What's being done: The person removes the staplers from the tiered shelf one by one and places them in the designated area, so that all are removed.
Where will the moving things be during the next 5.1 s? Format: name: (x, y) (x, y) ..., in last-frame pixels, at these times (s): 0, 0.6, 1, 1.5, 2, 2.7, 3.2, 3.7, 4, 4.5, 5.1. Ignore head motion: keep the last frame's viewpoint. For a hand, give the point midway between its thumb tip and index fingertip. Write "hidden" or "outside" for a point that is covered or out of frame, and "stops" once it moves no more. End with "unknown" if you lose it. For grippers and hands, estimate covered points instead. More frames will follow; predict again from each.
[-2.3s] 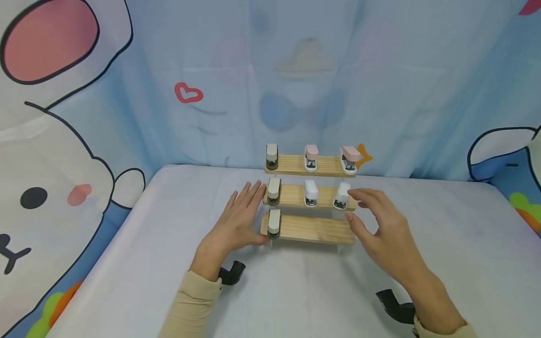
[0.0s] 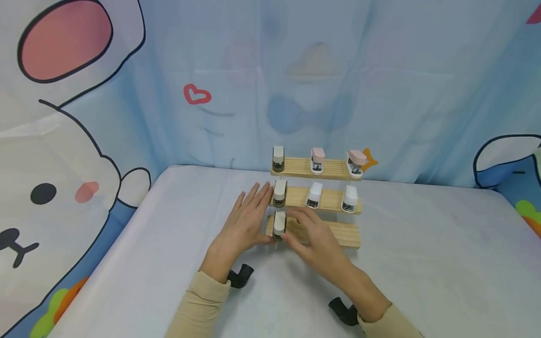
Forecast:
gray-green mini stapler: (280, 224) (280, 224) (284, 225) (286, 227) (294, 228) (325, 234) (344, 237) (359, 238) (370, 235) (378, 226) (383, 218)
right hand: (298, 221) (290, 226) (296, 227) (298, 229) (306, 228) (334, 234) (352, 235) (367, 235) (377, 231) (384, 223) (390, 215)

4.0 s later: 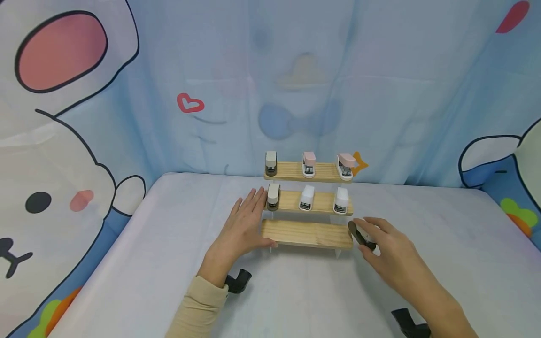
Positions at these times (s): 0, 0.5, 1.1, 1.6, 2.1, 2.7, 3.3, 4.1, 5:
gray-green mini stapler: (362, 235) (369, 226) (374, 219) (377, 223) (374, 227) stops
right hand: (368, 231) (375, 223) (380, 216) (384, 221) (384, 227) (384, 226) (388, 206) (358, 196) (351, 203)

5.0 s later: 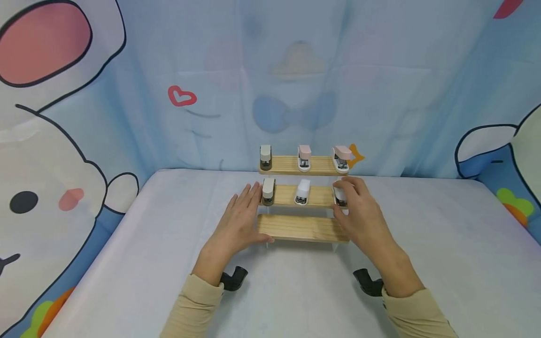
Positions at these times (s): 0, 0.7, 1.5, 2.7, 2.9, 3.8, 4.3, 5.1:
white mini stapler: (340, 195) (342, 195) (346, 197) (376, 195) (381, 197) (393, 202) (398, 207) (399, 213)
right hand: (347, 196) (350, 195) (353, 193) (381, 196) (385, 196) (397, 200) (400, 205) (402, 213)

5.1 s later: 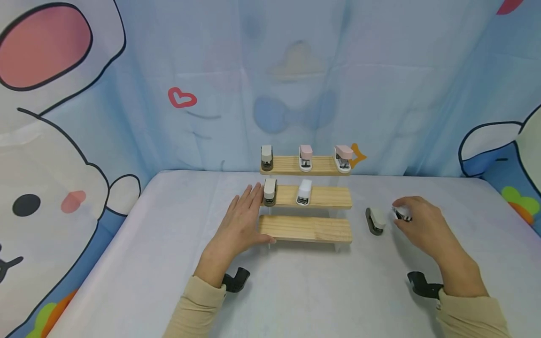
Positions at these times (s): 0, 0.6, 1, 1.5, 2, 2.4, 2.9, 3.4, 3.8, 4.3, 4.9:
right hand: (405, 212) (405, 217) (405, 214) (410, 201) (400, 195) (386, 195) (365, 197) (346, 194) (332, 193) (317, 191) (315, 192)

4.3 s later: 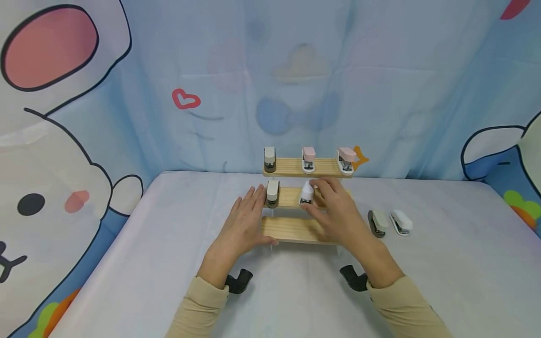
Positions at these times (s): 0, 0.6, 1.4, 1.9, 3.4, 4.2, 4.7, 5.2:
white mini stapler: (307, 193) (310, 196) (310, 197) (319, 196) (376, 197) (402, 198) (417, 202) (429, 206)
right hand: (320, 193) (318, 194) (319, 195) (327, 194) (380, 195) (408, 195) (422, 199) (432, 203)

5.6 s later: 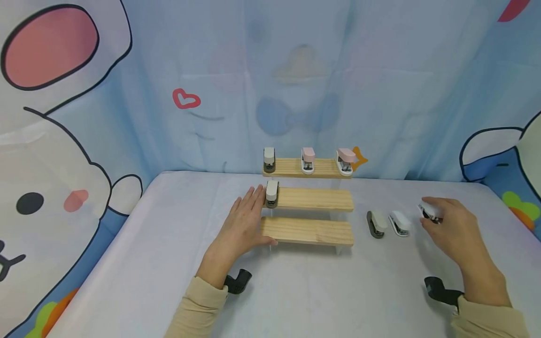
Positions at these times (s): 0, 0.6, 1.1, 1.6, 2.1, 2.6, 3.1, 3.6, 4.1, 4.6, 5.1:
white mini stapler: (430, 212) (426, 219) (423, 223) stops
right hand: (433, 209) (431, 216) (431, 221) (433, 221) (428, 203) (415, 198) (389, 197) (357, 198) (330, 197) (309, 196) (293, 192)

